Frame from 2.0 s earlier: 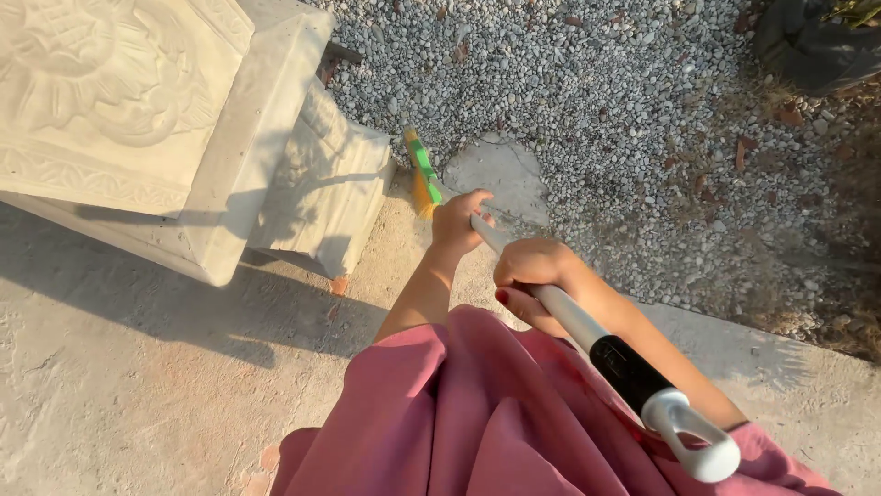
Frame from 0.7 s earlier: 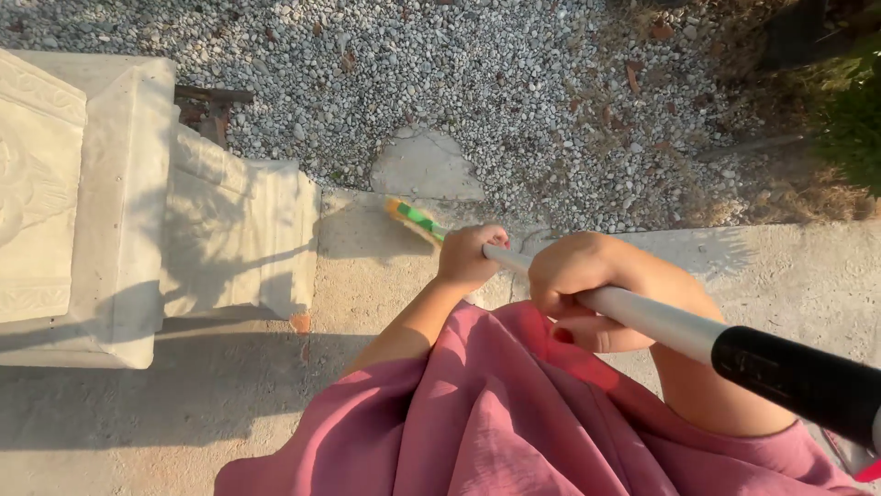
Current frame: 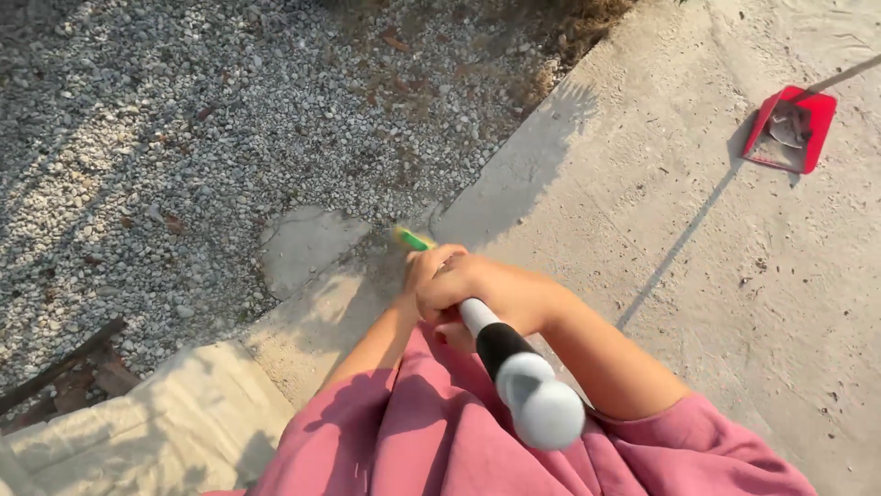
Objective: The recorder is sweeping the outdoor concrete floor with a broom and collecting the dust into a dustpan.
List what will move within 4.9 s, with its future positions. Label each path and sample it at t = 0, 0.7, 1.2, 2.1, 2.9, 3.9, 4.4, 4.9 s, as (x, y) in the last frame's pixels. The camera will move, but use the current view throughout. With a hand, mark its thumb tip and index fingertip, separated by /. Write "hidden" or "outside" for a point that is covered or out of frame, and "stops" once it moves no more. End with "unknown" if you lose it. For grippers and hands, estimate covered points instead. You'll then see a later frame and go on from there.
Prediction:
broom with white handle and green-yellow head: (475, 313) (639, 402) (584, 399) (599, 360) (546, 327) (535, 362) (588, 466) outside
left hand: (459, 263)/(457, 252) (613, 412)/(621, 401) (559, 392)/(544, 369) (584, 373)/(570, 352) (541, 340)/(528, 323) (513, 347)/(501, 326) (573, 485)/(569, 458) outside/(602, 491)
right hand: (445, 339)/(455, 324) (665, 437)/(677, 451) (663, 474)/(647, 474) (636, 373)/(634, 388) (547, 336)/(560, 348) (602, 422)/(585, 423) (577, 476)/(588, 482) outside

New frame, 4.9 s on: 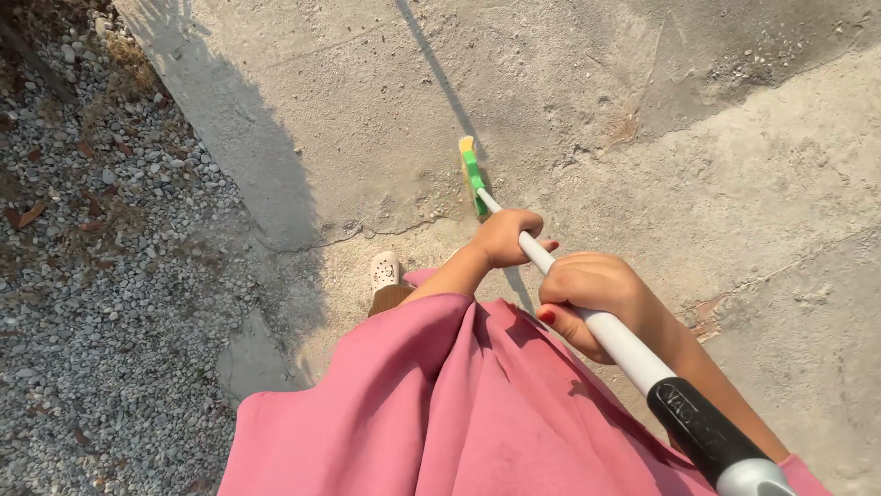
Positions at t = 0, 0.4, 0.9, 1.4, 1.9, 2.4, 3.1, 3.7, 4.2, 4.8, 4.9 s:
broom with white handle and green-yellow head: (538, 255) (432, 237) (462, 147) (446, 112) (376, 81) (295, 112) (370, 80) (442, 82) (591, 9) outside outside
left hand: (556, 253)/(524, 246) (427, 241)/(410, 237) (470, 173)/(459, 161) (472, 136)/(449, 128) (404, 110)/(376, 110) (335, 123)/(309, 129) (399, 115)/(376, 108) (438, 120)/(424, 112) (610, 49)/(585, 43) (605, 10)/(577, 14) (585, 10)/(561, 12)
right hand: (530, 315)/(552, 308) (464, 248)/(469, 253) (453, 136)/(465, 140) (416, 96)/(439, 105) (344, 8)/(372, 45) (242, 79)/(267, 91) outside/(365, 40) (468, 24)/(480, 38) outside outside outside

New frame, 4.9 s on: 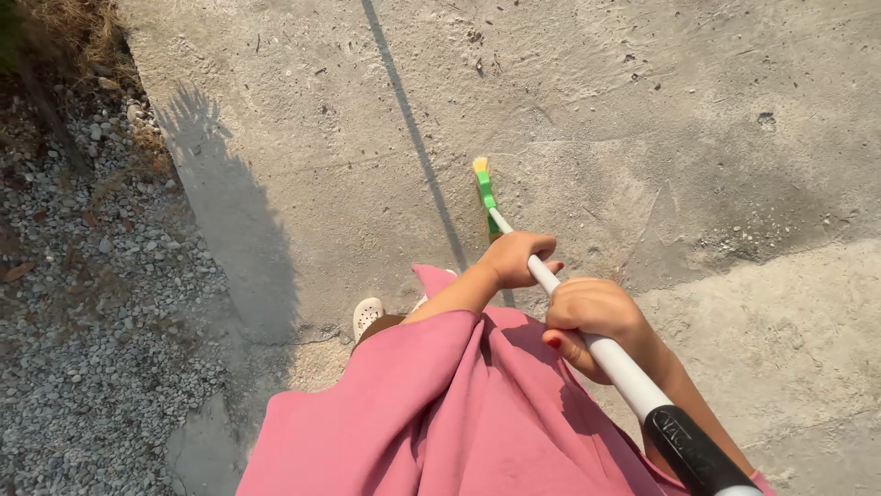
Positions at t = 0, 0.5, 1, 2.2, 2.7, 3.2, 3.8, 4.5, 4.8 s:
broom with white handle and green-yellow head: (545, 276) (489, 282) (268, 349) (354, 480) outside (254, 433) (139, 307) (92, 167) (67, 47)
left hand: (559, 268)/(538, 259) (505, 271)/(481, 253) (303, 323)/(283, 314) (407, 432)/(395, 418) (407, 441)/(393, 423) (279, 391)/(267, 381) (213, 287)/(197, 283) (178, 180)/(160, 180) (197, 65)/(184, 67)
right hand: (530, 336)/(549, 330) (486, 374)/(495, 363) (219, 416)/(236, 413) outside outside outside (5, 358)/(31, 356) outside outside

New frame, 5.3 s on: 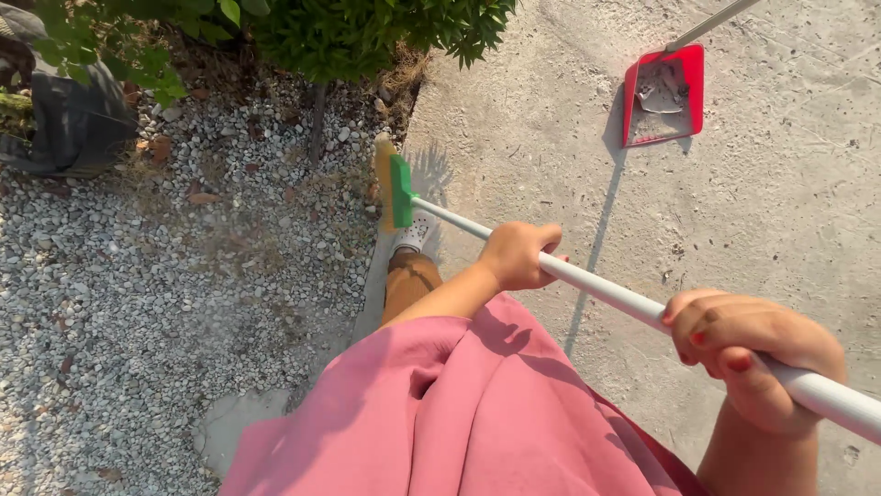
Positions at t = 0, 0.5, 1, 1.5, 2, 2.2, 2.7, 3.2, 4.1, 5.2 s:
broom with white handle and green-yellow head: (592, 284) (486, 194) (471, 146) (525, 221) (550, 393) (518, 445) (501, 408) (466, 256) (512, 285) (565, 364)
left hand: (569, 262)/(543, 255) (483, 204)/(466, 196) (473, 162)/(469, 152) (519, 238)/(516, 225) (513, 369)/(526, 354) (490, 430)/(501, 417) (484, 366)/(501, 353) (455, 230)/(465, 227) (490, 268)/(501, 259) (561, 350)/(568, 350)
right hand: (735, 356)/(705, 351) (523, 189)/(524, 203) (461, 147)/(473, 152) (538, 228)/(543, 242) outside/(624, 492) outside outside (474, 302)/(465, 303) (549, 317)/(543, 318) (610, 349)/(606, 361)

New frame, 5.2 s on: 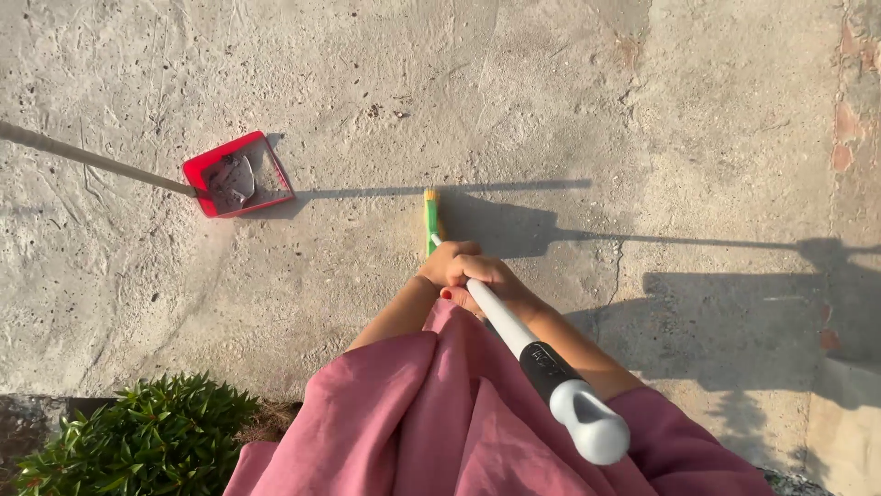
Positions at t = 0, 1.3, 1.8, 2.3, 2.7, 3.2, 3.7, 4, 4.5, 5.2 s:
broom with white handle and green-yellow head: (482, 293) (503, 186) (513, 127) (507, 97) (595, 10) (461, 75) outside outside outside outside
left hand: (477, 275)/(477, 264) (533, 208)/(522, 197) (517, 150)/(503, 151) (507, 125)/(495, 124) (594, 59)/(583, 50) (454, 112)/(446, 110) (484, 17)/(473, 24) (450, 15)/(435, 23) (445, 27)/(440, 25) outside
right hand: (444, 295)/(457, 291) (462, 199)/(470, 193) (549, 76)/(545, 91) (525, 61)/(532, 57) outside (481, 20)/(481, 24) outside outside outside outside

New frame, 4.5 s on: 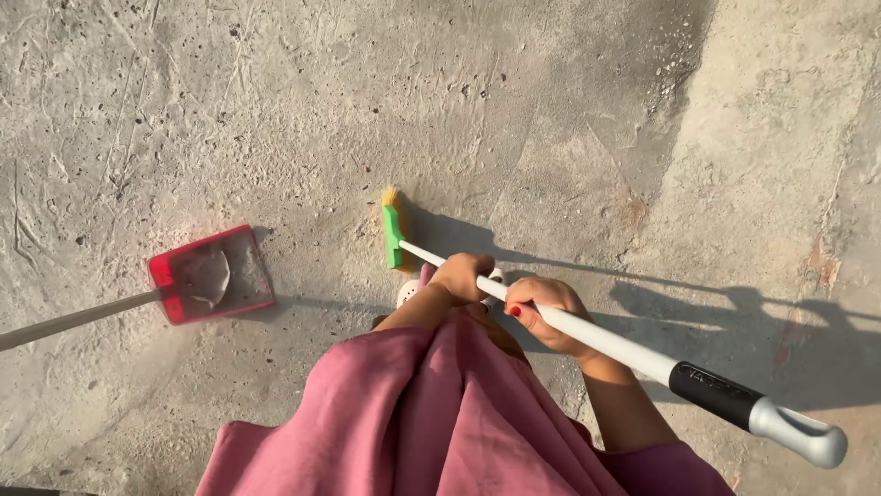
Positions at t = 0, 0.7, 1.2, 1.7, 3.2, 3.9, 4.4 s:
broom with white handle and green-yellow head: (493, 288) (602, 257) (706, 218) (584, 225) (350, 322) (383, 352) (514, 408)
left hand: (491, 289)/(485, 277) (605, 260)/(596, 247) (681, 215)/(654, 214) (562, 226)/(547, 223) (362, 292)/(346, 300) (386, 323)/(372, 323) (541, 378)/(526, 368)
right hand: (509, 312)/(512, 307) (611, 287)/(614, 278) (787, 233)/(785, 225) (645, 220)/(642, 224) (355, 368)/(356, 363) (394, 406)/(394, 396) (500, 488)/(506, 479)

